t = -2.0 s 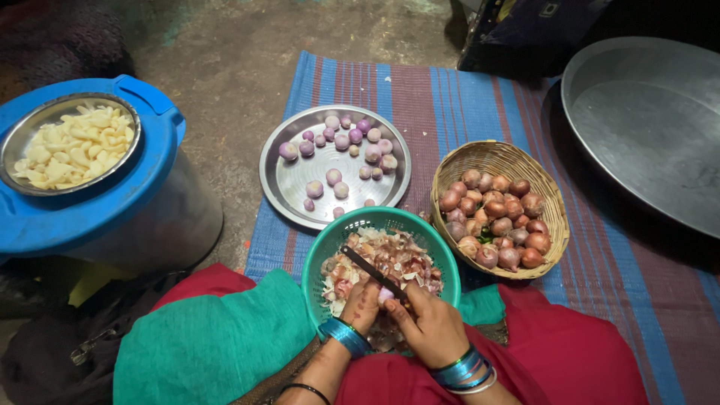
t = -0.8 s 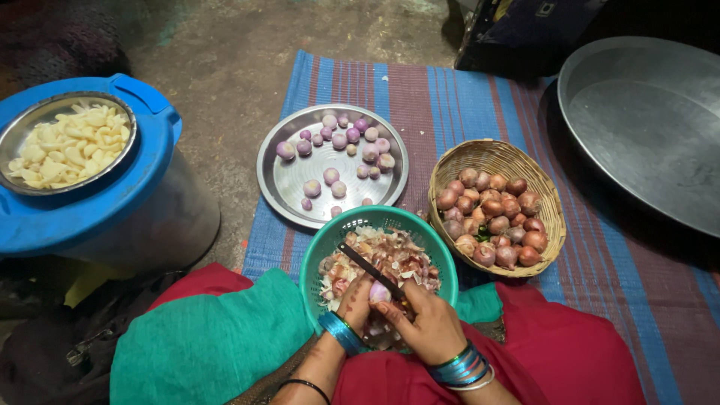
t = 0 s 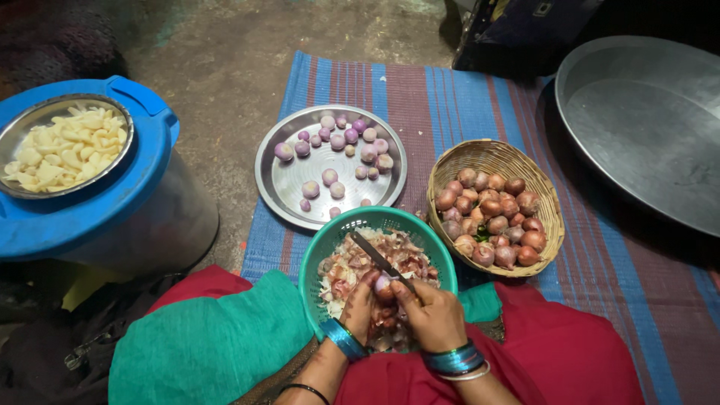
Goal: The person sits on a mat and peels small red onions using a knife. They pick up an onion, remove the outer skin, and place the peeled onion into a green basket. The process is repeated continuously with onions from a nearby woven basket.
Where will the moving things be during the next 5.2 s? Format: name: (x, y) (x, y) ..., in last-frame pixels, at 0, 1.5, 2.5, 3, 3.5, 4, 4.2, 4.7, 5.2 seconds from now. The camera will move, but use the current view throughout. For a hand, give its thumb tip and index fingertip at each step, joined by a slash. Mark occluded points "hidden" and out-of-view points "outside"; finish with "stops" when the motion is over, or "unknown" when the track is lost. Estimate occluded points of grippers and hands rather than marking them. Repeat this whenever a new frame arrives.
dark-bladed knife with yellow handle: (382, 262) (403, 255) (364, 301) (381, 270) (363, 297) (385, 266) (379, 271) (371, 288) (372, 283)
small purple onion: (384, 287) (382, 272) (375, 270) (386, 285) (381, 279) (382, 281) (387, 288) (383, 278) (387, 280)
left hand: (369, 275)/(386, 285) (368, 261)/(387, 265) (359, 259)/(387, 265) (374, 272)/(405, 284) (367, 266)/(387, 276) (372, 266)/(388, 278) (378, 275)/(390, 285) (370, 270)/(386, 279) (376, 276)/(384, 290)
right hand: (397, 285)/(403, 295) (400, 286)/(413, 281) (383, 309)/(406, 319) (391, 293)/(406, 299) (382, 311)/(402, 316) (394, 293)/(414, 298) (390, 297)/(414, 301) (388, 300)/(410, 309) (395, 297)/(412, 309)

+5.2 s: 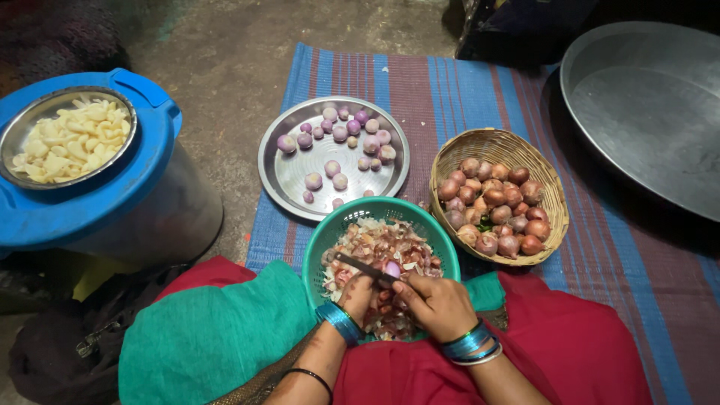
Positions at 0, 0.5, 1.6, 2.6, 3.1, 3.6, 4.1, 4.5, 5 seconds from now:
dark-bladed knife with yellow handle: (375, 272) (374, 267) (393, 243) (393, 244) (415, 231) (407, 248) (415, 212) (426, 150) (419, 151)
small purple onion: (390, 270) (386, 268) (393, 263) (399, 269) (394, 266) (396, 271) (399, 236) (404, 185) (397, 183)
left hand: (379, 266)/(387, 280) (371, 259)/(392, 267) (387, 265)/(392, 251) (388, 269)/(399, 255) (385, 269)/(394, 256) (399, 281)/(394, 255) (411, 246)/(398, 218) (416, 197)/(404, 170) (405, 193)/(397, 171)
right hand: (398, 286)/(415, 297) (384, 293)/(407, 295) (408, 276)/(410, 264) (402, 279)/(412, 270) (422, 259)/(427, 275) (414, 278)/(423, 275) (414, 241)/(418, 238) (421, 189)/(423, 196) (414, 183)/(414, 188)

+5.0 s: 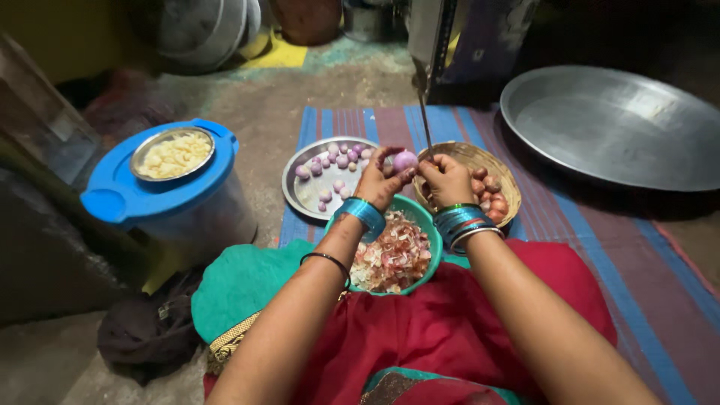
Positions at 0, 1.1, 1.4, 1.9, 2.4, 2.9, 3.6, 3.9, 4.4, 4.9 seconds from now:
dark-bladed knife with yellow handle: (426, 129) (432, 159) (441, 202) (421, 213) (406, 222) (439, 222) (507, 159) (480, 167) (426, 181) (426, 206)
small purple onion: (404, 162) (415, 193) (412, 213) (416, 239) (406, 237) (373, 221) (343, 152) (340, 160) stops
small red onion: hidden hidden hidden hidden hidden hidden hidden (454, 199) (405, 230) (377, 233)
left hand: (412, 172)/(404, 151) (418, 209)/(417, 185) (403, 224)/(410, 200) (406, 237)/(423, 224) (399, 233)/(406, 225) (372, 214)/(379, 204) (331, 169)/(318, 153) (396, 220)/(397, 195) (394, 237)/(395, 219) (375, 243)/(373, 220)
right hand: (422, 162)/(421, 168) (433, 194)/(441, 194) (428, 221)/(428, 216) (419, 260)/(424, 235) (416, 255)/(424, 247) (437, 246)/(430, 221) (501, 181)/(516, 171) (461, 200)/(453, 196) (427, 222)/(431, 230) (429, 241)/(445, 234)

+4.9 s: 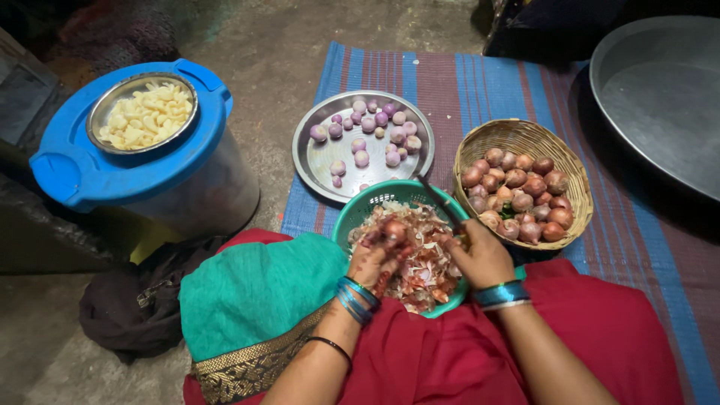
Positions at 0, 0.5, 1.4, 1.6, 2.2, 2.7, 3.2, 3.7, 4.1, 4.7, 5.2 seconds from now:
dark-bladed knife with yellow handle: (443, 207) (418, 221) (409, 227) (404, 243) (419, 229) (424, 229) (410, 228) (400, 247) (419, 237) (423, 228) (412, 232)
small red onion: (395, 231) (420, 249) (411, 253) (397, 255) (408, 245) (419, 252) (409, 246) stops
left hand: (393, 239)/(391, 219) (416, 260)/(420, 238) (417, 261)/(408, 246) (397, 247)/(395, 239) (396, 247)/(409, 239) (414, 258)/(427, 246) (415, 251)/(413, 237) (407, 255)/(408, 235) (399, 251)/(410, 232) (415, 258)/(415, 234) (410, 254)/(413, 233)
right hand: (445, 240)/(460, 234) (428, 253)/(427, 246) (427, 250)/(429, 253) (421, 266)/(426, 272) (423, 262)/(443, 264) (425, 259)/(428, 251) (423, 256)/(427, 272) (420, 268)/(433, 283) (419, 265)/(435, 268) (424, 257)/(425, 252) (425, 257)/(429, 275)

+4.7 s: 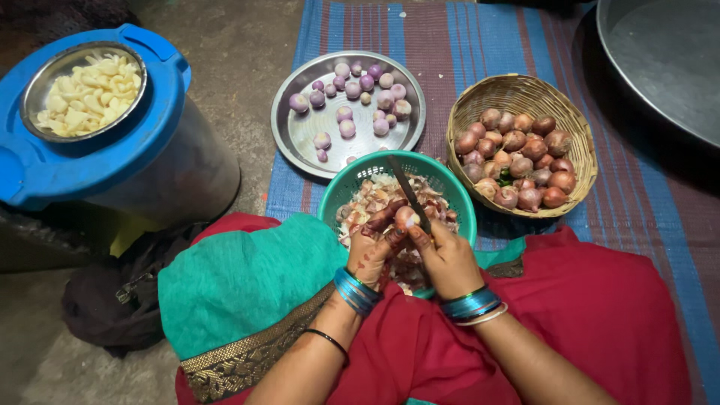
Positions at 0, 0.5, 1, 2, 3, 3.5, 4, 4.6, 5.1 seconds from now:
dark-bladed knife with yellow handle: (411, 197) (400, 201) (398, 203) (406, 208) (396, 217) (392, 210) (395, 232) (392, 204) (361, 257)
small red onion: (406, 218) (402, 217) (403, 226) (406, 220) (394, 210) (404, 217) (400, 216) (401, 225) (389, 215)
left hand: (403, 229)/(403, 203) (398, 225)/(401, 202) (394, 227)/(408, 204) (389, 221)/(405, 208) (377, 215)/(392, 207) (386, 221)/(403, 221) (383, 214)/(400, 212) (388, 219)/(407, 218) (374, 211)/(383, 207)
right hand: (412, 228)/(414, 221) (414, 227)/(419, 245) (416, 228)/(419, 242) (410, 231)/(419, 234) (403, 239)/(422, 237) (410, 232)/(406, 226) (401, 243)/(422, 246) (413, 230)/(404, 226) (382, 265)/(405, 268)

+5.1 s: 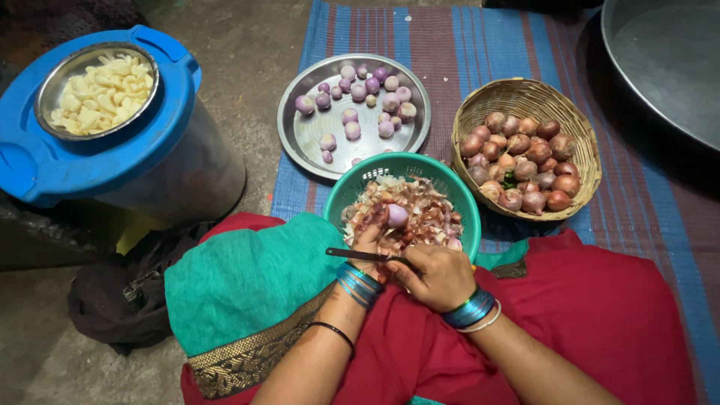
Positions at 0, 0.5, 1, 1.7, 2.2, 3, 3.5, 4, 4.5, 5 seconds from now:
dark-bladed knife with yellow handle: (369, 256) (400, 215) (381, 247) (385, 234) (383, 234) (390, 232) (386, 232) (377, 244) (406, 213) (396, 214)
small red onion: (396, 216) (404, 229) (403, 225) (401, 234) (401, 233) (398, 243) (397, 244) (397, 234) (394, 224) (409, 215)
left hand: (381, 212)/(391, 208) (389, 215)/(405, 223) (390, 216)/(401, 221) (390, 221)/(407, 225) (390, 218)/(408, 220) (394, 218)/(406, 219) (395, 219)/(403, 231) (385, 214)/(399, 228) (379, 211)/(406, 216) (395, 221)/(405, 217)
right hand: (390, 264)/(413, 268) (409, 240)/(427, 237) (404, 252)/(429, 262) (404, 248)/(425, 251) (405, 246)/(427, 253) (400, 253)/(427, 253) (401, 250)/(428, 253) (402, 256)/(423, 265) (407, 249)/(429, 244) (415, 234)/(428, 241)

